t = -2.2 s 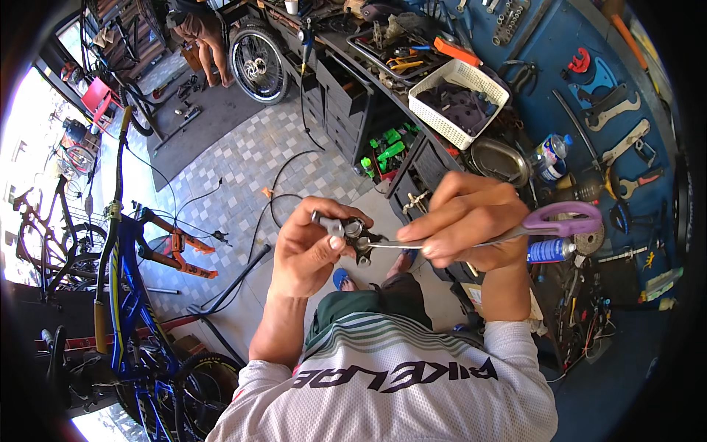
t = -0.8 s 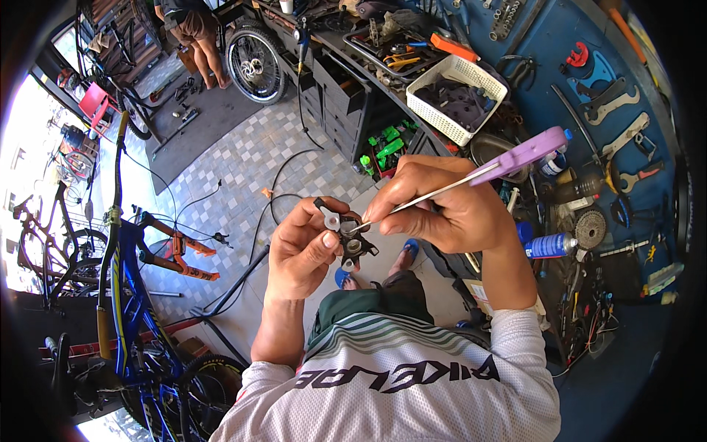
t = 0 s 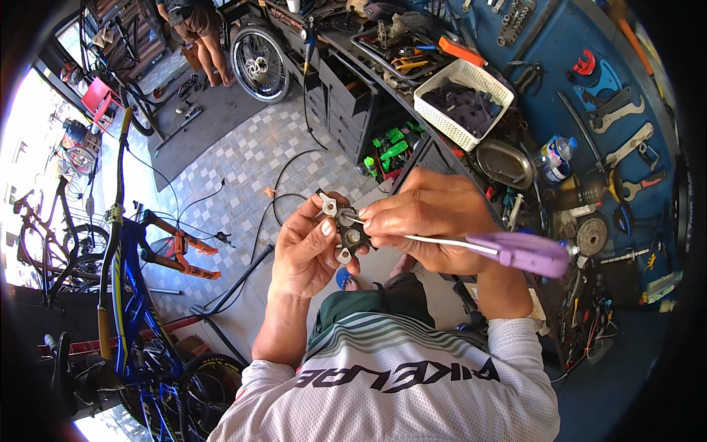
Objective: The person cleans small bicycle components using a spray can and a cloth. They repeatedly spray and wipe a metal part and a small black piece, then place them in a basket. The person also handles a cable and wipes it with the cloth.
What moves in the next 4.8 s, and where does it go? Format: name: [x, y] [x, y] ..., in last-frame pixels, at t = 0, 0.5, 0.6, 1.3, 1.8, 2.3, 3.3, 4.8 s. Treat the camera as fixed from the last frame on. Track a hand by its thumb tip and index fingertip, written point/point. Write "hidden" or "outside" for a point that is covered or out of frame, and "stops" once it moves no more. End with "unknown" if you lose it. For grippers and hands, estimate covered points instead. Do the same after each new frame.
black metal brake caliper: [347, 228] [354, 210] [361, 203] [407, 192] [385, 193] [354, 186] [322, 184] [319, 185]
purple-handled scissors: [475, 248] [557, 189] [565, 200] [540, 227] [539, 220] stops
blue spray can: [566, 250] [566, 250] [566, 250] [566, 250] [554, 252] [536, 222] [360, 216] [372, 222]
left hand: [323, 221]/[341, 198] [344, 212]/[345, 189] [351, 207]/[352, 184] [406, 190]/[405, 179] [385, 193]/[385, 181] [354, 188]/[355, 175] [324, 183]/[322, 172] [324, 180]/[317, 177]
right hand: [374, 246]/[375, 227] [510, 177]/[510, 169] [532, 186]/[531, 179] [526, 228]/[527, 234] [556, 248]/[580, 265] [533, 217]/[562, 197] [348, 215]/[345, 179] [362, 198]/[378, 171]

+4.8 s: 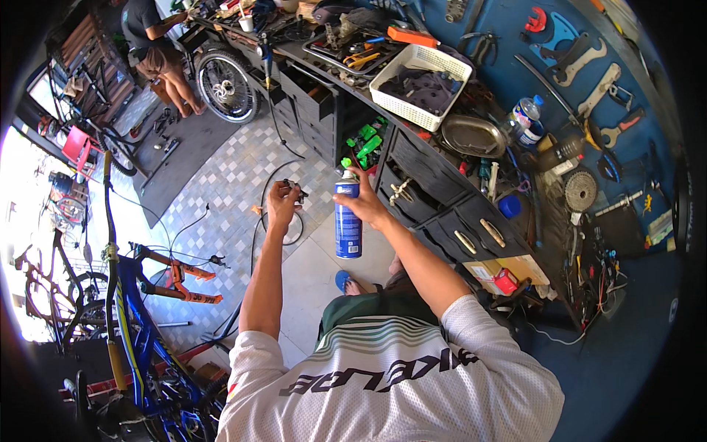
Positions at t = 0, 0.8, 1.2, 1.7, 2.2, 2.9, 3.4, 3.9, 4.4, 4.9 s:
black metal brake caliper: [295, 192] [331, 197] [538, 244] [550, 243] [560, 242] [555, 234] [576, 195] [591, 231] [596, 236] [598, 235]
blue spray can: [348, 218] [556, 246] [555, 251] [561, 248] [559, 250] [559, 242] [572, 270] [570, 271] [571, 271] [575, 272]
left hand: [298, 186]/[292, 185] [328, 203]/[331, 195] [542, 252]/[544, 241] [561, 254]/[565, 245] [563, 243]/[566, 235] [561, 234]/[558, 231] [583, 202]/[581, 201] [594, 238]/[594, 234] [598, 240]/[598, 234] [601, 240]/[602, 237]
right hand: [335, 197]/[347, 168] [567, 236]/[583, 246] [579, 235]/[581, 250] [575, 235]/[577, 249] [579, 235]/[577, 246] [566, 239]/[583, 229] [600, 272]/[595, 237] [597, 267]/[593, 231] [593, 265]/[595, 230] [592, 266]/[601, 240]

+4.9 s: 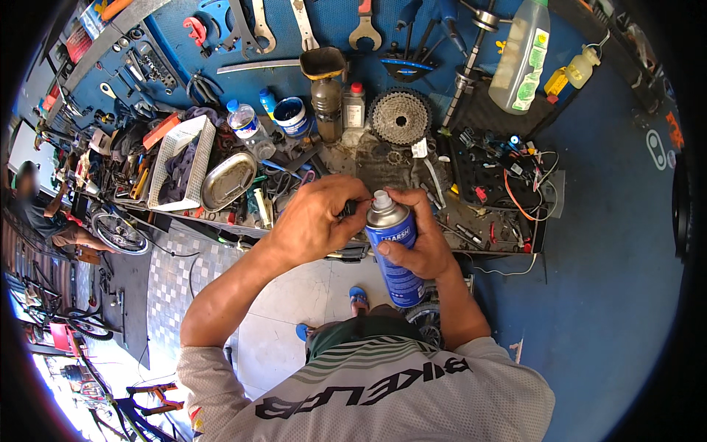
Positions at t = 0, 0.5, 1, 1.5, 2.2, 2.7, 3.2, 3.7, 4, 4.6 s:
black metal brake caliper: [348, 209] [344, 205] [346, 214] [304, 201] [255, 332] [209, 364] [195, 380] [192, 363] [192, 355] [191, 337]
blue spray can: [395, 250] [399, 244] [399, 245] [414, 216] [346, 225] [239, 291] [236, 289] [272, 285] [285, 290] [242, 323]
thin red spray straw: [366, 200] [362, 202] [362, 206] [329, 189] [301, 174] [193, 262] [214, 289] [238, 284] [253, 280] [202, 310]
left hand: [364, 209]/[364, 202] [358, 206]/[355, 204] [360, 211]/[357, 209] [331, 200]/[325, 190] [243, 322]/[243, 324] [204, 365]/[197, 354] [190, 381]/[184, 373] [188, 366]/[183, 359] [187, 359]/[184, 350] [183, 338]/[184, 334]
right hand: [380, 249]/[390, 193] [384, 241]/[393, 188] [378, 252]/[385, 196] [427, 188]/[410, 165] [342, 169]/[331, 166] [218, 261]/[218, 241] [219, 275]/[218, 259] [255, 279]/[250, 258] [263, 283]/[260, 262] [226, 321]/[211, 291]

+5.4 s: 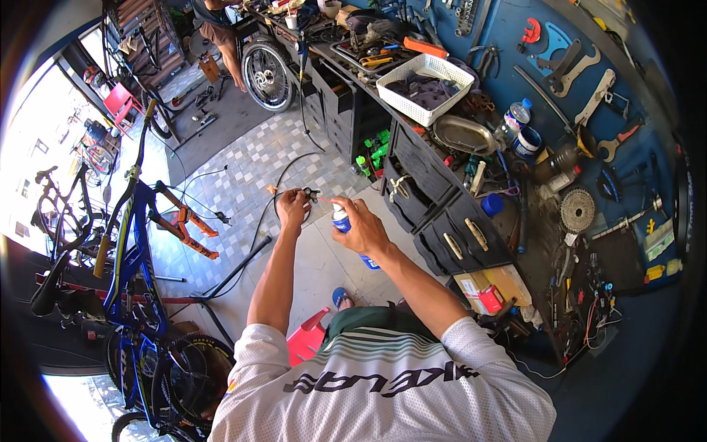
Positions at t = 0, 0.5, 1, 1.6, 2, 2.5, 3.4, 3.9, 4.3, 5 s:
black metal brake caliper: [308, 196] [308, 200] [306, 201] [305, 196] [306, 196] [305, 195] [316, 192] [317, 193] [318, 192] [326, 190]
blue spray can: [352, 234] [351, 234] [352, 234] [350, 226] [351, 226] [355, 227] [361, 230] [365, 225] [368, 228] [367, 222]
thin red spray straw: [323, 201] [321, 202] [320, 202] [318, 193] [318, 195] [323, 194] [333, 195] [335, 191] [338, 194] [340, 187]
left hand: [302, 191]/[302, 190] [303, 192]/[303, 193] [303, 195]/[300, 196] [302, 189]/[300, 192] [302, 189]/[298, 192] [303, 187]/[297, 189] [315, 181]/[312, 187] [314, 176]/[313, 188] [313, 176]/[315, 187] [320, 180]/[323, 177]
right hand: [337, 228]/[337, 198] [336, 229]/[336, 200] [336, 229]/[334, 199] [334, 218]/[331, 187] [333, 221]/[331, 190] [337, 221]/[338, 189] [345, 225]/[343, 192] [350, 219]/[349, 186] [354, 221]/[353, 190] [352, 216]/[353, 183]

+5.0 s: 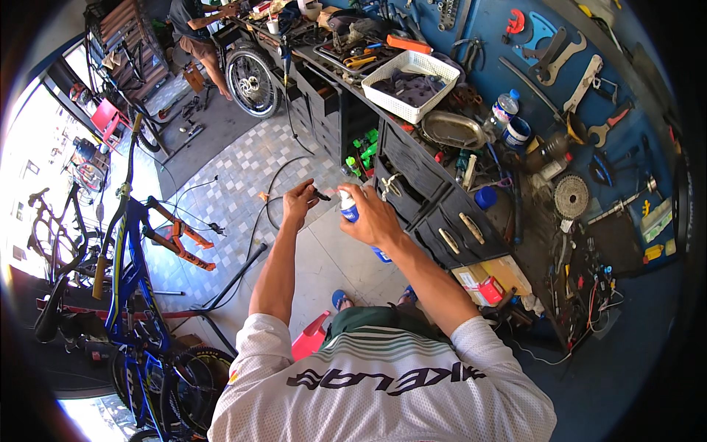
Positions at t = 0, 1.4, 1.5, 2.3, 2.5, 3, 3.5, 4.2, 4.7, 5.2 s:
black metal brake caliper: [318, 194] [320, 187] [320, 187] [318, 182] [320, 184] [341, 184] [424, 182] [420, 189] [378, 209] [370, 206]
blue spray can: [361, 224] [361, 218] [364, 216] [363, 220] [366, 222] [537, 250] [557, 256] [537, 234] [429, 223] [420, 221]
thin red spray straw: [331, 191] [332, 184] [334, 182] [335, 186] [339, 187] [553, 215] [570, 232] [517, 194] [407, 203] [396, 202]
left hand: [311, 185]/[313, 182] [314, 185]/[315, 177] [315, 185]/[315, 177] [316, 183]/[315, 177] [315, 182]/[313, 177] [329, 177]/[327, 170] [412, 172]/[407, 162] [414, 176]/[410, 179] [371, 195]/[369, 198] [364, 193]/[361, 195]
right hand: [346, 219]/[344, 186] [348, 212]/[347, 179] [348, 211]/[347, 178] [350, 215]/[349, 182] [353, 216]/[354, 185] [537, 235]/[569, 226] [560, 248]/[582, 241] [526, 231]/[544, 206] [431, 229]/[429, 198] [420, 226]/[417, 195]

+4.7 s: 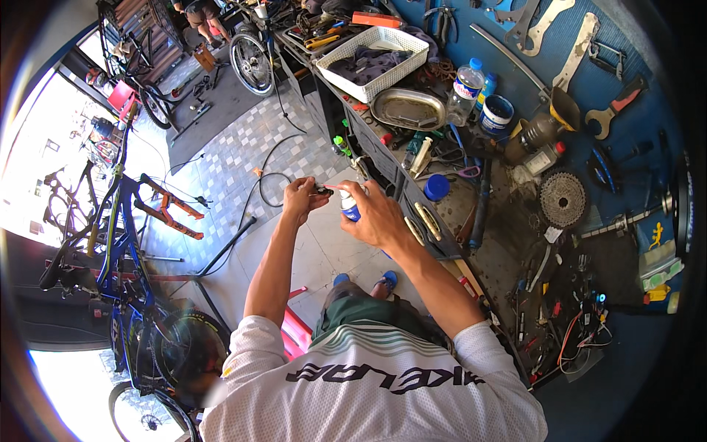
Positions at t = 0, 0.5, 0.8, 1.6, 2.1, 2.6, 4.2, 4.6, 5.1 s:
black metal brake caliper: [320, 191] [311, 188] [309, 188] [313, 186] [303, 149] [264, 191] [226, 103] [212, 126] [194, 161]
blue spray can: [355, 211] [347, 208] [345, 207] [501, 251] [525, 273] [524, 280] hidden hidden hidden
thin red spray straw: [330, 188] [321, 186] [319, 184] [512, 201] [541, 237] [551, 256] hidden hidden hidden
purple-grey cloth: hidden hidden hidden hidden hidden hidden [399, 2] [199, 140] [212, 147]
left hand: [312, 177]/[314, 180] [303, 175]/[305, 176] [303, 173]/[303, 170] [307, 172]/[310, 163] [315, 150]/[312, 139] [259, 187]/[261, 187] [218, 99]/[224, 97] [215, 128]/[217, 121] [189, 166]/[193, 159]
right hand: [347, 217]/[343, 184] [337, 214]/[332, 180] [336, 213]/[330, 178] [497, 236]/[531, 222] [524, 270]/[550, 259] [550, 281]/[587, 277] outside [208, 121]/[204, 102] [208, 137]/[203, 138]

